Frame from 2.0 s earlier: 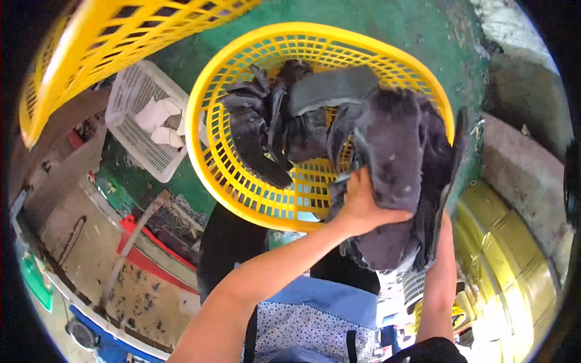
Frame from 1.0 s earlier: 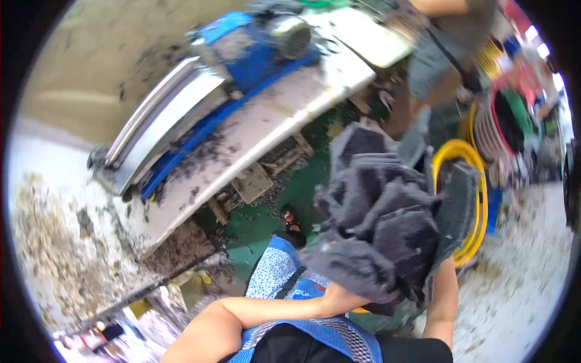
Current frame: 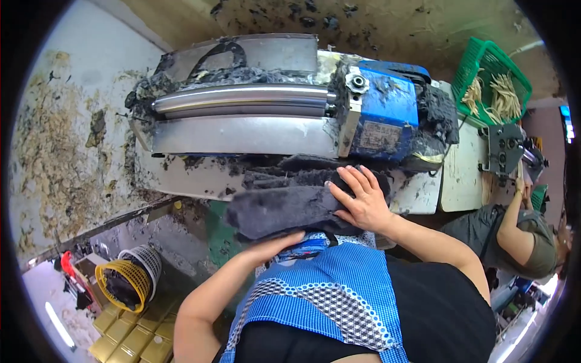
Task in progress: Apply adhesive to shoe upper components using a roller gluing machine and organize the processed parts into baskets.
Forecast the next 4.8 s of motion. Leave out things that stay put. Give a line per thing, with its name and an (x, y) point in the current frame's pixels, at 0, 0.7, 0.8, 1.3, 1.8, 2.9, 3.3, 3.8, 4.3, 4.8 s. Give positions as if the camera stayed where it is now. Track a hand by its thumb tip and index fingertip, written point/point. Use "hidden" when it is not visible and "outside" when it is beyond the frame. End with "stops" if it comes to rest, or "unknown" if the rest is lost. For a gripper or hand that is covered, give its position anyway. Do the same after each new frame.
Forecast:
stack of dark furry shoe linings: (304, 200) (289, 208) (333, 204) (321, 198) (330, 197) (323, 198) (320, 188) (286, 189) stops
dark furry shoe lining piece: hidden (323, 225) (305, 208) (272, 161) (268, 135) (275, 2) hidden hidden hidden hidden
dark furry shoe lining piece: hidden hidden hidden hidden hidden (266, 169) (263, 136) (262, 72) (252, 32) hidden
dark furry shoe lining piece: hidden hidden hidden hidden hidden hidden hidden (344, 215) (262, 176) (263, 134)
left hand: (298, 237)/(301, 238) (272, 187)/(270, 135) (303, 197)/(297, 161) (269, 150)/(272, 150) (324, 209)/(313, 182) (273, 130)/(269, 126) (306, 208)/(298, 182) (288, 234)/(296, 217) (259, 150)/(260, 143) (278, 172)/(277, 162)
right hand: (339, 212)/(329, 185) (333, 191)/(323, 178) (312, 165)/(299, 150) (256, 81)/(292, 94) (275, 77)/(285, 76) outside (283, 72)/(290, 64) (271, 32)/(277, 19) outside (289, 67)/(296, 63)

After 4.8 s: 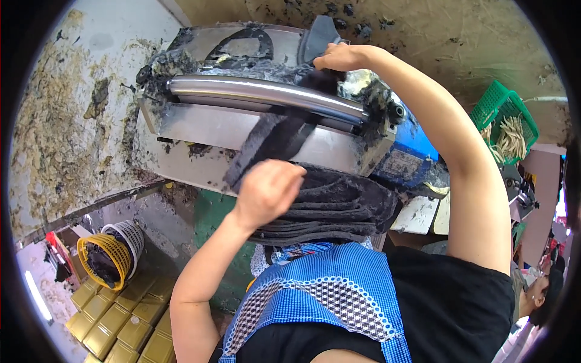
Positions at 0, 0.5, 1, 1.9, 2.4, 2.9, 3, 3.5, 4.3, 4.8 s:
stack of dark furry shoe linings: (331, 209) (351, 233) (316, 217) (327, 208) (333, 214) (348, 212) (353, 212) (354, 211) (337, 209) (342, 209)
dark furry shoe lining piece: (280, 134) (296, 76) (290, 27) hidden hidden hidden hidden hidden hidden hidden
dark furry shoe lining piece: hidden hidden hidden (288, 148) (306, 100) (380, 64) (409, 73) (500, 179) (420, 229) (420, 229)
dark furry shoe lining piece: hidden hidden hidden hidden hidden hidden hidden hidden (283, 176) (282, 143)
left hand: (298, 181)/(300, 173) (326, 196)/(334, 191) (328, 202)/(326, 180) (280, 230)/(277, 214) (301, 215)/(305, 193) (298, 217)/(314, 201) (299, 215)/(313, 199) (315, 217)/(316, 198) (286, 149)/(282, 139) (323, 220)/(332, 201)
right hand: (320, 71)/(327, 68) (333, 44)/(336, 32) outside (317, 78)/(324, 70) (333, 52)/(337, 39) (402, 41)/(414, 29) (433, 53)/(445, 42) (472, 220)/(478, 207) (340, 82)/(349, 73) (305, 79)/(313, 69)

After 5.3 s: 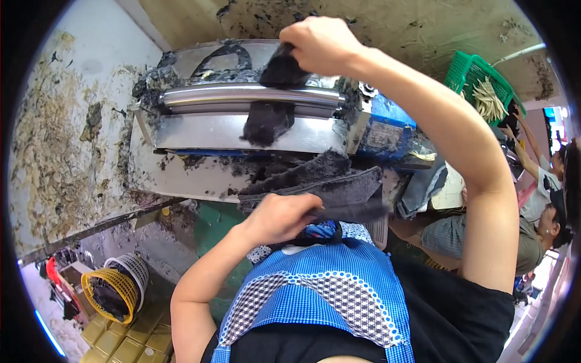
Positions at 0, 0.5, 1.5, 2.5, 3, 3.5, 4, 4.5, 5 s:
stack of dark furry shoe linings: (318, 183) (318, 183) (340, 190) (327, 189) (314, 188) (315, 192) (328, 189) (330, 192) (327, 186)
dark furry shoe lining piece: (277, 91) (283, 39) hidden hidden hidden hidden hidden hidden hidden
dark furry shoe lining piece: (340, 213) (271, 180) (252, 135) (277, 14) hidden hidden hidden hidden hidden
dark furry shoe lining piece: hidden hidden hidden (273, 171) (271, 138) (273, 74) (328, 36) (462, 144) hidden
left hand: (309, 220)/(318, 207) (270, 151)/(267, 140) (308, 215)/(314, 188) (267, 154)/(273, 140) (304, 207)/(303, 186) (317, 211)/(325, 193) (309, 195)/(308, 183) (321, 212)/(330, 205) (267, 161)/(264, 154)
right hand: (299, 52)/(294, 47) outside (272, 80)/(273, 68) outside (308, 72)/(309, 64) (301, 40)/(305, 27) (392, 20)/(398, 9) (454, 187)/(455, 168) (409, 110)/(410, 98)

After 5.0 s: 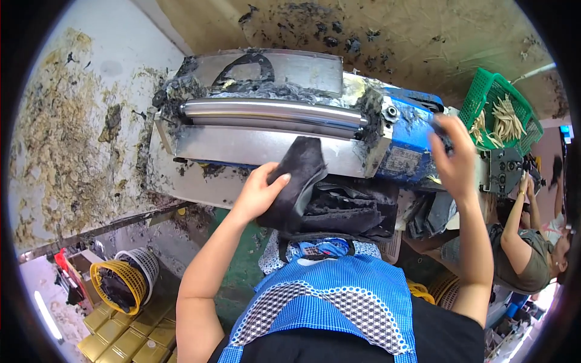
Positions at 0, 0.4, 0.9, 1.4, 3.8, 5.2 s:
stack of dark furry shoe linings: (345, 211) (345, 211) (329, 219) (328, 216) (328, 216) (383, 225)
dark furry shoe lining piece: (295, 183) (307, 169) (303, 136) (316, 62) hidden hidden
dark furry shoe lining piece: hidden hidden (344, 243) (316, 191) hidden hidden
dark furry shoe lining piece: hidden hidden hidden hidden (304, 151) (502, 148)
left hand: (289, 177)/(286, 169) (269, 186)/(263, 178) (315, 241)/(325, 233) (302, 192)/(301, 179) (286, 212)/(279, 200) (348, 245)/(383, 237)
right hand: (433, 137)/(435, 125) (298, 88)/(316, 95) (329, 85)/(320, 77) (332, 11)/outside (336, 84)/(336, 73) (489, 194)/(490, 176)

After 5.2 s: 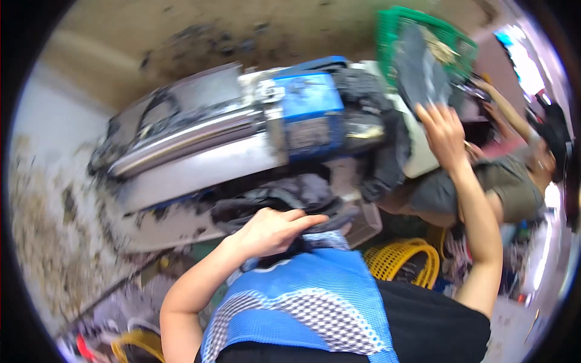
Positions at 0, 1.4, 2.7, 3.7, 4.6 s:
stack of dark furry shoe linings: (281, 207) (266, 204) (261, 200) (275, 212) (275, 200)
dark furry shoe lining piece: hidden (205, 153) (211, 87) hidden hidden
dark furry shoe lining piece: hidden hidden (222, 162) (174, 87) (210, 79)
dark furry shoe lining piece: hidden hidden hidden (315, 218) (227, 197)
left hand: (293, 235)/(322, 215) (273, 217)/(268, 214) (221, 191)/(214, 183) (286, 238)/(290, 218) (213, 199)/(200, 183)
right hand: (430, 125)/(420, 107) (205, 95)/(195, 89) (228, 103)/(232, 96) (183, 35)/(184, 19) (222, 100)/(234, 95)

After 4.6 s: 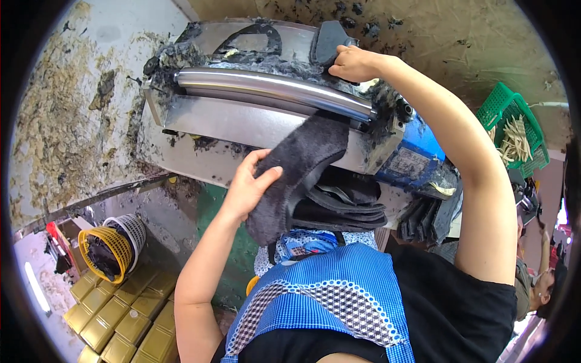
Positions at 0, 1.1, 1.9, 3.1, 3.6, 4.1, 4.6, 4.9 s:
stack of dark furry shoe linings: (340, 201) (336, 205) (340, 213) (339, 208) (345, 205) (326, 206) (340, 207) (340, 207)
dark furry shoe lining piece: hidden (303, 126) (400, 63) hidden hidden hidden hidden hidden
dark furry shoe lining piece: hidden hidden hidden (296, 168) (295, 139) (312, 86) (334, 33) (318, 20)
dark furry shoe lining piece: hidden hidden hidden hidden hidden hidden (302, 184) (291, 166)
left hand: (279, 167)/(272, 143) (308, 219)/(315, 213) (309, 246)/(321, 235) (291, 157)/(288, 138) (313, 195)/(321, 187) (332, 227)/(331, 212) (301, 178)/(296, 164) (301, 138)/(291, 127)
right hand: (333, 71)/(345, 73) (336, 61)/(341, 49) (447, 69)/(464, 58) (361, 98)/(369, 83) (323, 77)/(325, 66) (340, 42)/(339, 34) outside (344, 23)/(341, 18)

